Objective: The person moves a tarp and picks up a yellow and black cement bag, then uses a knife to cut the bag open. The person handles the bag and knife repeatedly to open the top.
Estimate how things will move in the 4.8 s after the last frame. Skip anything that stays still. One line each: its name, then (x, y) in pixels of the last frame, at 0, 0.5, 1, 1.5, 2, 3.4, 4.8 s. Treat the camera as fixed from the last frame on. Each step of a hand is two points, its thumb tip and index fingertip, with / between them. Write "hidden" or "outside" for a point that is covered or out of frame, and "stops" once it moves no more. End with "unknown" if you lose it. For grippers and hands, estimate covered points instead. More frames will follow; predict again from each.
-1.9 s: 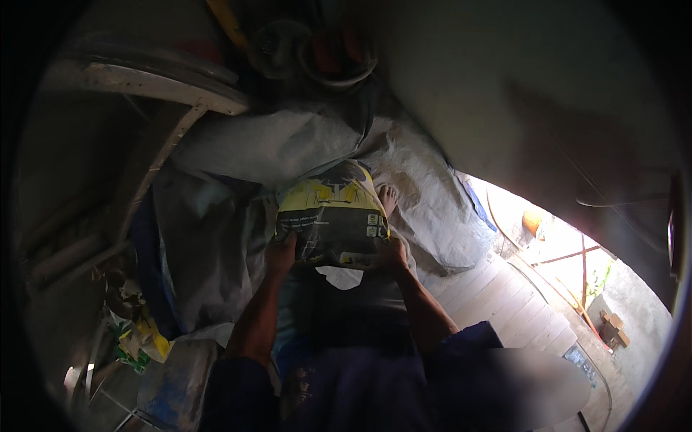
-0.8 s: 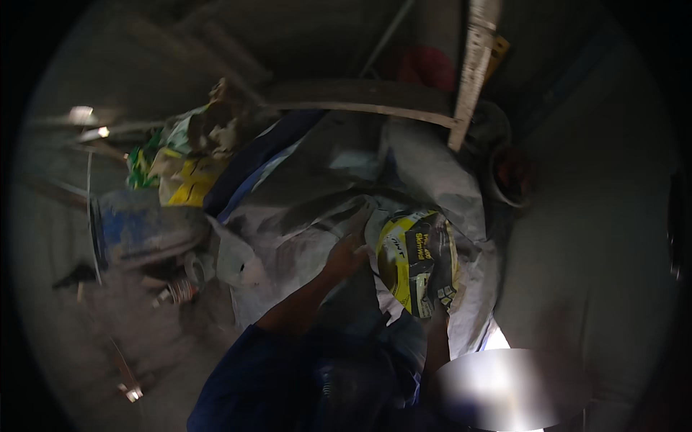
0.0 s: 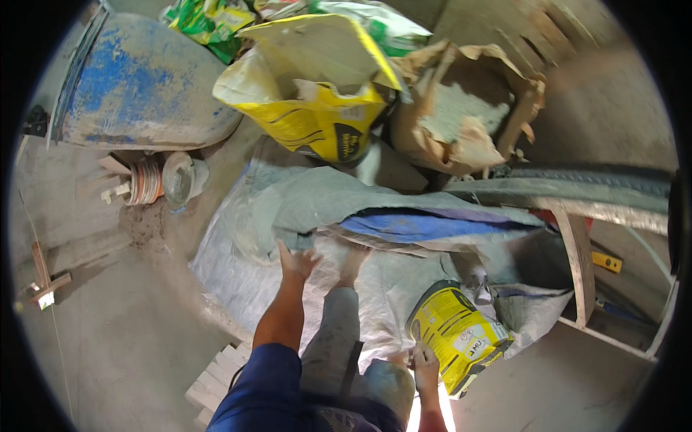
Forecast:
gray and blue tarp: (362, 238) (356, 218) (373, 231) (327, 200) (349, 198) (528, 337) (528, 337)
open yellow sack: (310, 92) (310, 92) (310, 92) (310, 92) (326, 87) (350, 117) (350, 117)
left hand: (278, 240)/(298, 242) (282, 145)/(276, 149) (294, 241)/(292, 247) (286, 195)/(293, 199) (340, 198)/(340, 194) (391, 284)/(382, 272) (491, 323)/(487, 317)
right hand: (417, 352)/(413, 349) (402, 326)/(403, 318) (354, 277)/(368, 260) (363, 185)/(359, 189) (384, 148)/(385, 151) (372, 373)/(370, 367) (452, 385)/(449, 384)

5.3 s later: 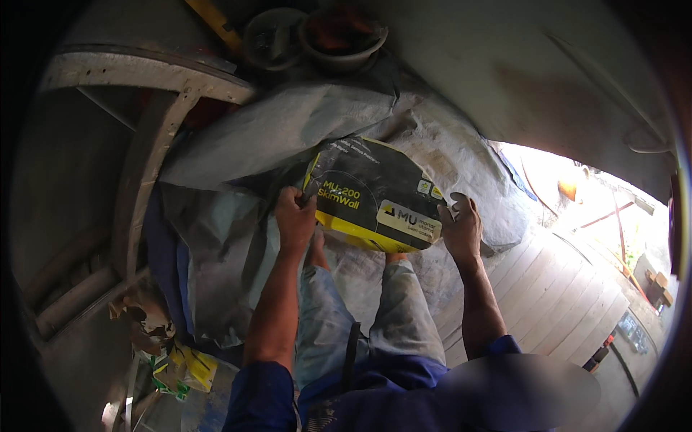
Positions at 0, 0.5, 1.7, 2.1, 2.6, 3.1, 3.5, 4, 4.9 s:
yellow and black cement bag: (374, 197) (381, 196) (361, 189) (362, 187) (370, 188) (378, 192) (378, 191) (373, 192) (366, 193)
left hand: (312, 197)/(300, 196) (311, 198)/(308, 195) (411, 208)/(407, 203) (429, 208)/(414, 200) (422, 209)/(420, 202) (403, 195)/(402, 191) (403, 193)/(403, 190) (405, 194)/(404, 190) (378, 262)/(376, 266)
right hand: (442, 206)/(449, 199) (311, 187)/(319, 189) (428, 229)/(425, 221) (417, 229)/(419, 225) (410, 231)/(413, 229) (405, 236)/(411, 227) (403, 240)/(405, 235) (405, 241)/(401, 237) (420, 244)/(418, 252)

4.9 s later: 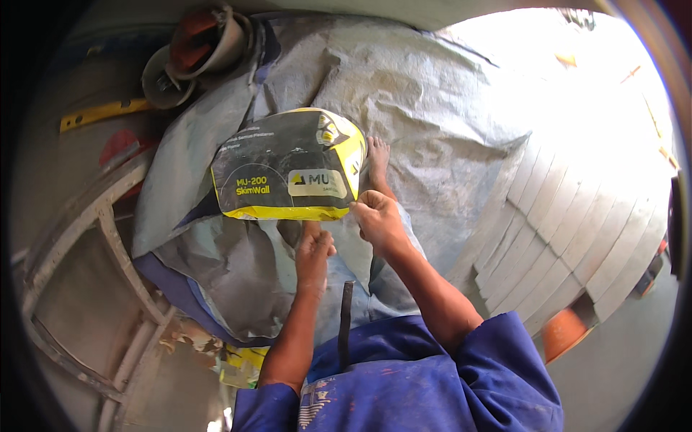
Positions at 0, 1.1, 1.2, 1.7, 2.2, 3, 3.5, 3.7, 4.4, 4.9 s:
yellow and black cement bag: (290, 167) (301, 154) (300, 153) (299, 148) stops
left hand: (327, 231)/(328, 234) (358, 193)/(365, 195) (360, 193)/(365, 194) (365, 190)/(373, 192) (366, 184)/(377, 190) (363, 184)/(377, 178) (370, 182)/(376, 175) (370, 182)/(376, 173) (367, 181)/(368, 174) (367, 183)/(369, 175)
right hand: (351, 200)/(354, 209) (378, 195)/(371, 190) (378, 192)/(370, 186) (373, 191)/(369, 186) (373, 178)/(375, 172) (375, 177)/(375, 170) (370, 172)/(372, 166) (370, 179)/(367, 175) (378, 183)/(369, 178) (374, 178)/(372, 175)

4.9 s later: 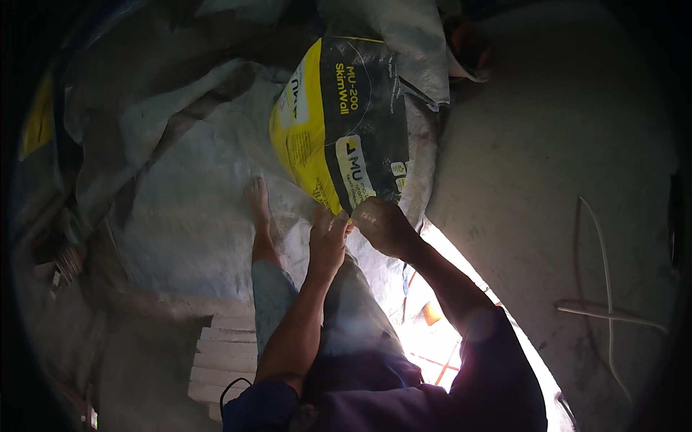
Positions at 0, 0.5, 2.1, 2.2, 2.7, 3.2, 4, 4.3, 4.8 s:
yellow and black cement bag: (339, 124) (340, 130) (324, 129) (324, 126) (324, 128) (345, 134) (330, 181) stops
left hand: (343, 213)/(347, 211) (332, 212)/(335, 219) (353, 102)/(355, 89) (351, 103)/(354, 86) (342, 103)/(343, 80) (320, 99)/(321, 73) (243, 119)/(242, 109) (312, 142)/(309, 136) (309, 178)/(305, 168)
right hand: (356, 221)/(357, 217) (355, 213)/(352, 210) (365, 87)/(373, 107) (368, 88)/(374, 106) (370, 97)/(370, 105) (346, 235)/(334, 244) (263, 322)/(262, 319) (216, 314)/(209, 309) (185, 279)/(186, 277)

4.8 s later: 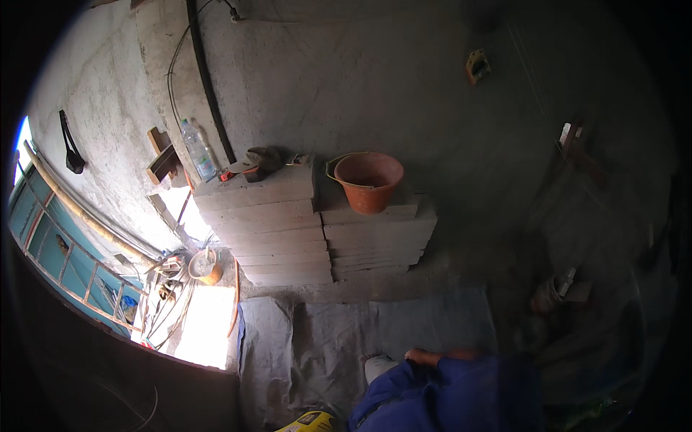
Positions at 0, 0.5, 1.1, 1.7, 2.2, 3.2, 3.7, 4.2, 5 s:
left hand: outside (318, 430)/(321, 431) (407, 408)/(413, 403) (394, 428)/(394, 423) outside outside outside outside (340, 414)/(331, 408)
right hand: (404, 366)/(405, 363) (407, 338)/(411, 338) (409, 302)/(412, 302) (396, 328)/(400, 328) (395, 365)/(393, 363) (380, 380)/(376, 382) (361, 380)/(360, 383) (363, 392)/(366, 395) (341, 379)/(344, 381)

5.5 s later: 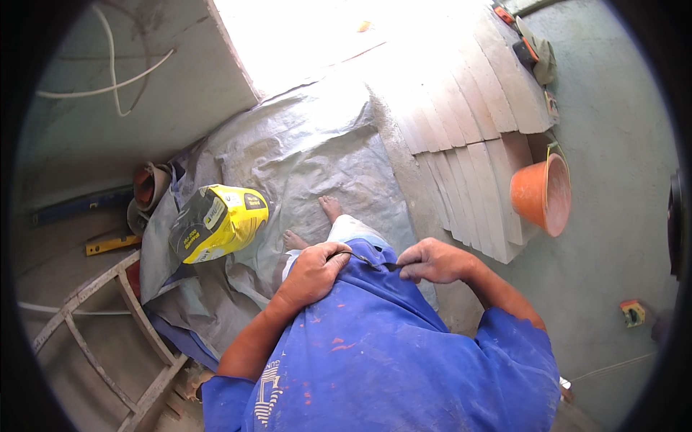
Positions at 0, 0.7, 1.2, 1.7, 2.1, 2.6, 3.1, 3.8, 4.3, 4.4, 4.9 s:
left hand: (348, 259)/(349, 251) (382, 248)/(380, 249) (370, 239)/(375, 235) (357, 262)/(353, 256) (352, 248)/(352, 254) (315, 261)/(313, 260) (302, 272)/(302, 269) (304, 274)/(303, 260) (324, 266)/(328, 265) (327, 258)/(333, 256) (332, 241)/(334, 254)
right hand: (401, 275)/(396, 271) (389, 218)/(386, 217) (376, 266)/(373, 245) (372, 253)/(367, 250) (369, 260)/(364, 251) (350, 249)/(349, 248) (333, 267)/(330, 255) (325, 262)/(325, 260) (323, 237)/(333, 232) (327, 231)/(335, 229) (395, 279)/(388, 270)

